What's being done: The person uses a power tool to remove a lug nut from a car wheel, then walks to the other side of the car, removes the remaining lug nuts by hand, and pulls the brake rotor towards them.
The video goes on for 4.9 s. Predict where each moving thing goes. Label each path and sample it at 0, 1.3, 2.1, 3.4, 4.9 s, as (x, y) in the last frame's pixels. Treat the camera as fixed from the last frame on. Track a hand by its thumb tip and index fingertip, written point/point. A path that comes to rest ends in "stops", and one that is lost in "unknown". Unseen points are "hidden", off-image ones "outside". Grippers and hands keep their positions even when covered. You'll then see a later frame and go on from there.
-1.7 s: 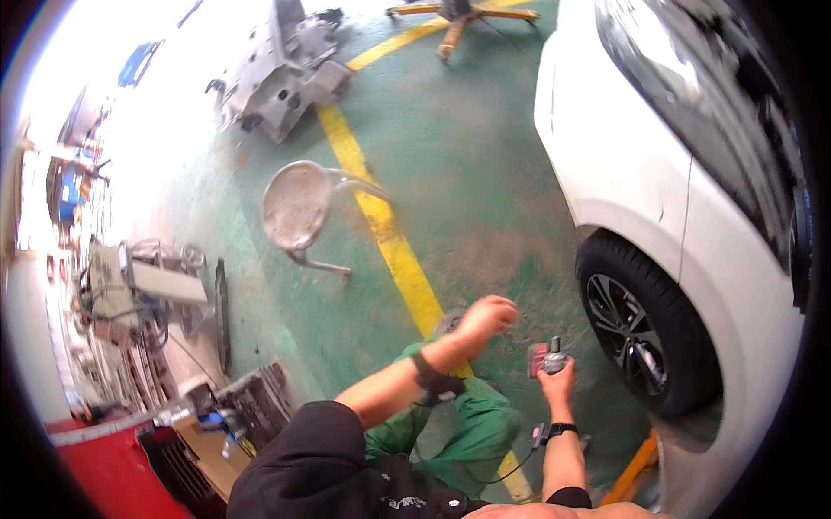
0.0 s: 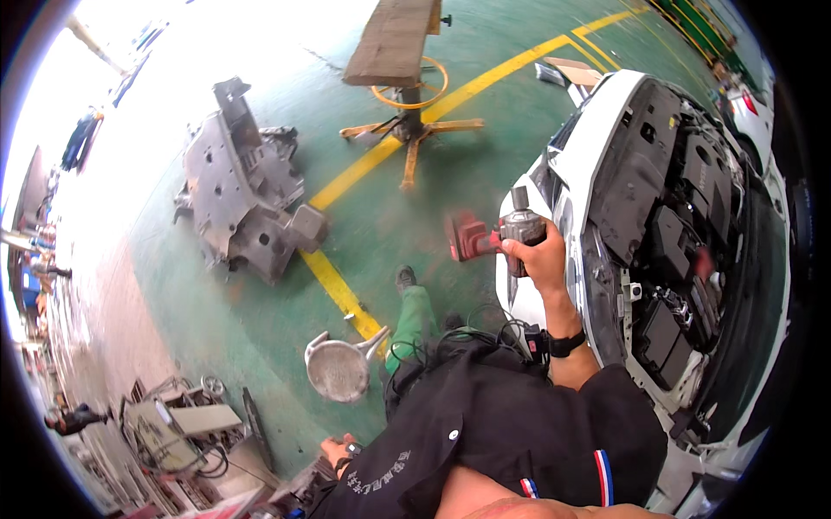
red cordless impact wrench: (500, 235) (542, 58) (574, 29) (604, 41) (562, 16)
left hand: (338, 439)/(331, 439) (343, 243)/(335, 236) (420, 73)/(415, 76) (453, 7)/(453, 7) outside
right hand: (507, 242)/(523, 220) (545, 58)/(556, 63) (571, 28)/(583, 38) (606, 39)/(612, 45) (565, 14)/(562, 19)

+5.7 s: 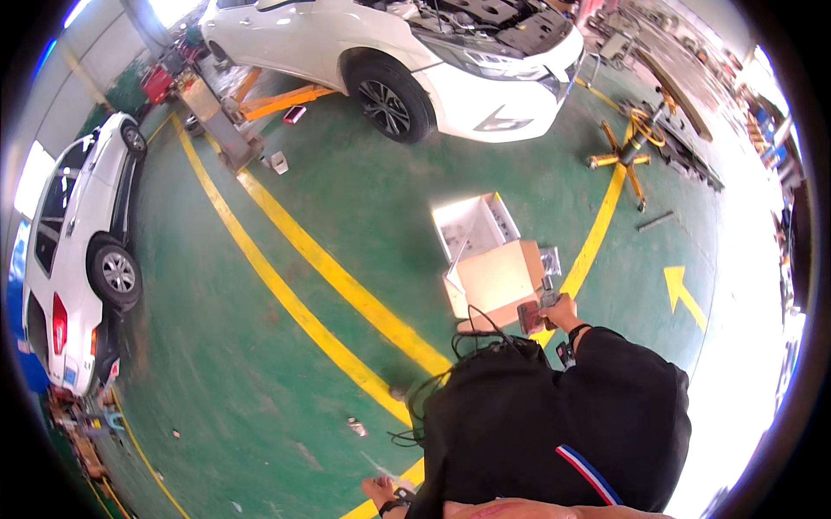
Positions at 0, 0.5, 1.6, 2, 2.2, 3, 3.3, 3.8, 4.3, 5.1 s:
red cordless impact wrench: (539, 308) (476, 349) (284, 249) (259, 246) (240, 213) (192, 206) (195, 215) (181, 162) (167, 151) (176, 127)
left hand: (371, 479)/(374, 488) (269, 437)/(270, 443) (180, 349)/(180, 351) (161, 319)/(163, 320) (149, 298)/(152, 298) (130, 255)/(131, 256) (127, 242)/(128, 241) (123, 235)/(124, 234) (125, 219)/(125, 218) (125, 177)/(125, 177)
right hand: (541, 314)/(559, 301) (466, 356)/(483, 357) (277, 251)/(299, 248) (253, 244)/(268, 247) (234, 213)/(251, 212) (187, 210)/(193, 212) (191, 217)/(195, 220) (176, 164)/(185, 159) (165, 150)/(170, 149) (174, 127)/(178, 125)

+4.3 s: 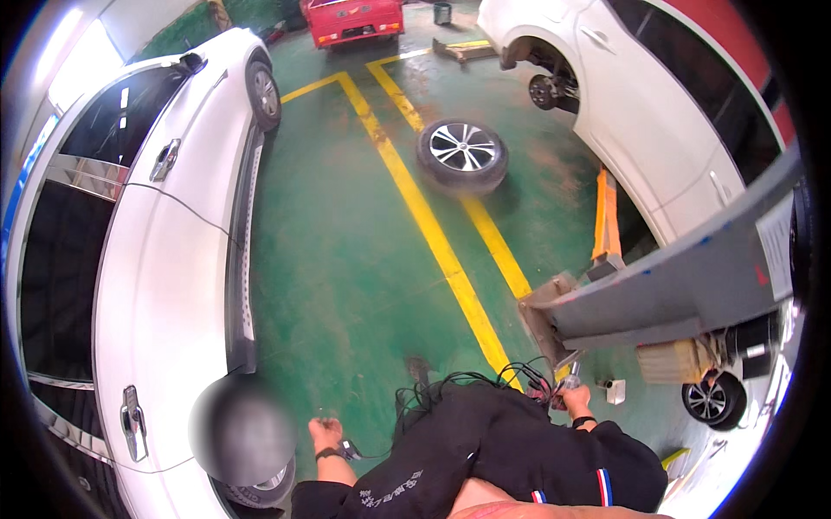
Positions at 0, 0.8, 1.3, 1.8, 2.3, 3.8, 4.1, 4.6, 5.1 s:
red cordless impact wrench: (556, 387) (517, 250) (474, 201) (442, 191) (433, 159) (351, 159) (341, 158) (295, 142) (332, 157)
left hand: (318, 418)/(324, 421) (289, 266)/(291, 267) (274, 192)/(274, 192) (278, 142)/(276, 143) (348, 65)/(344, 65) (434, 56)/(431, 57) (434, 61)/(435, 62) (367, 81)/(365, 83) (381, 65)/(380, 68)
right hand: (558, 389)/(567, 390) (519, 253)/(532, 257) (476, 201)/(487, 212) (440, 187)/(448, 199) (426, 156)/(431, 173) (348, 150)/(334, 164) (335, 150)/(323, 165) (296, 137)/(289, 142) (336, 152)/(332, 159)

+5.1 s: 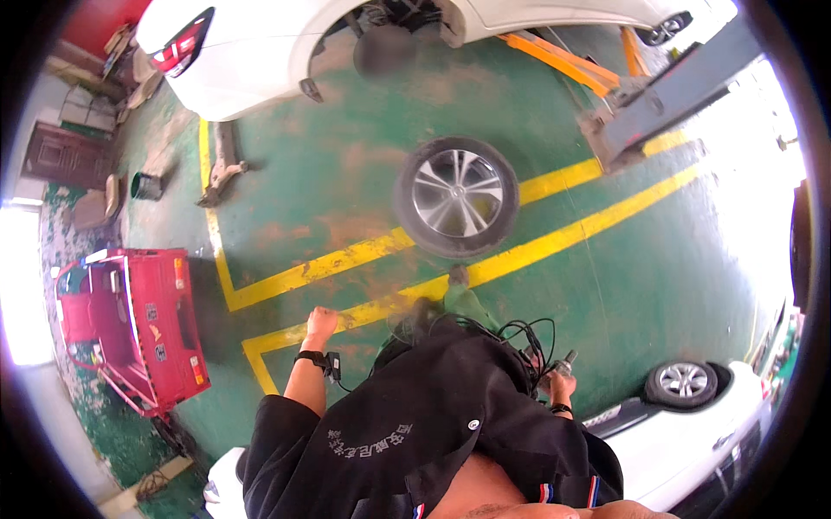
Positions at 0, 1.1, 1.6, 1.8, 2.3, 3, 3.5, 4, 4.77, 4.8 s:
red cordless impact wrench: (556, 374) (480, 301) (436, 299) (400, 289) (313, 297) (340, 296) (389, 246) (474, 149) (476, 105) (477, 107)
left hand: (330, 313)/(328, 315) (226, 88)/(217, 75) outside outside outside outside outside (340, 41)/(341, 30) (392, 34)/(395, 28) (393, 33)/(395, 28)
right hand: (549, 371)/(554, 373) (485, 307)/(500, 313) (433, 301)/(445, 318) (390, 293)/(402, 306) (304, 298)/(318, 318) (330, 295)/(341, 316) (385, 248)/(401, 266) (471, 158)/(492, 163) (482, 118)/(493, 114) (482, 120)/(494, 115)

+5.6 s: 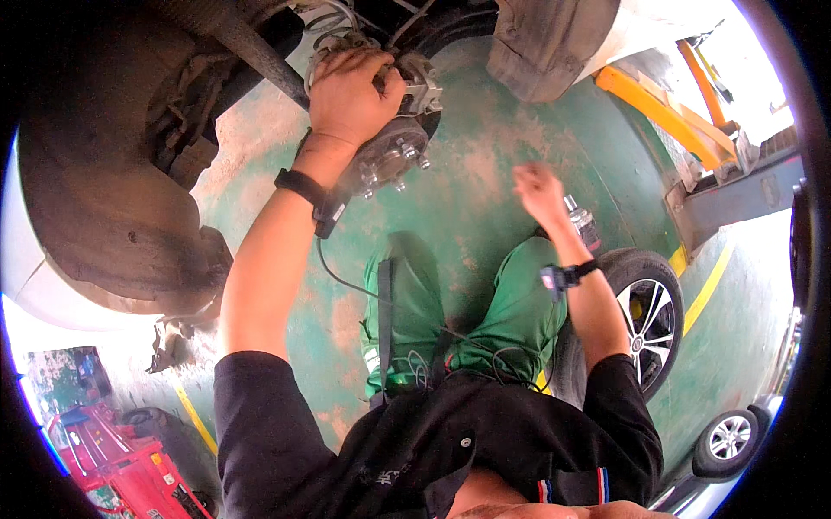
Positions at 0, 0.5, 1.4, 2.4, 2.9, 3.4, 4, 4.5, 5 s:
right hand: (514, 173)/(519, 169) (422, 144)/(416, 159) (431, 150)/(415, 158) (427, 150)/(413, 157) (416, 166)/(406, 182) (405, 170)/(396, 183) (413, 168)/(405, 182) (414, 168)/(408, 183) (407, 171)/(398, 185)

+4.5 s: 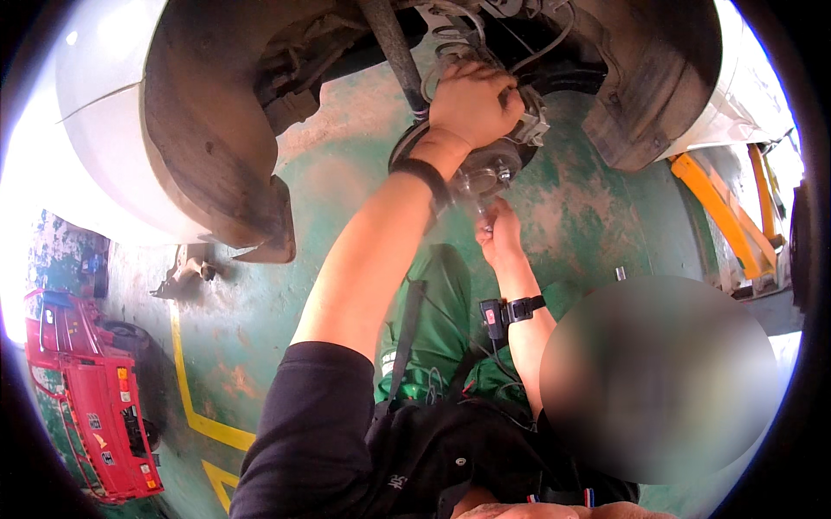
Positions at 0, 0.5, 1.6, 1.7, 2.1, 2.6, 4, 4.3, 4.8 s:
right hand: (492, 197)/(482, 209) (485, 198)/(472, 207) (456, 195)/(434, 212) (456, 192)/(437, 204) (463, 194)/(446, 204) (463, 197)/(450, 207) (456, 193)/(439, 204) (456, 196)/(440, 206) (457, 196)/(435, 211)

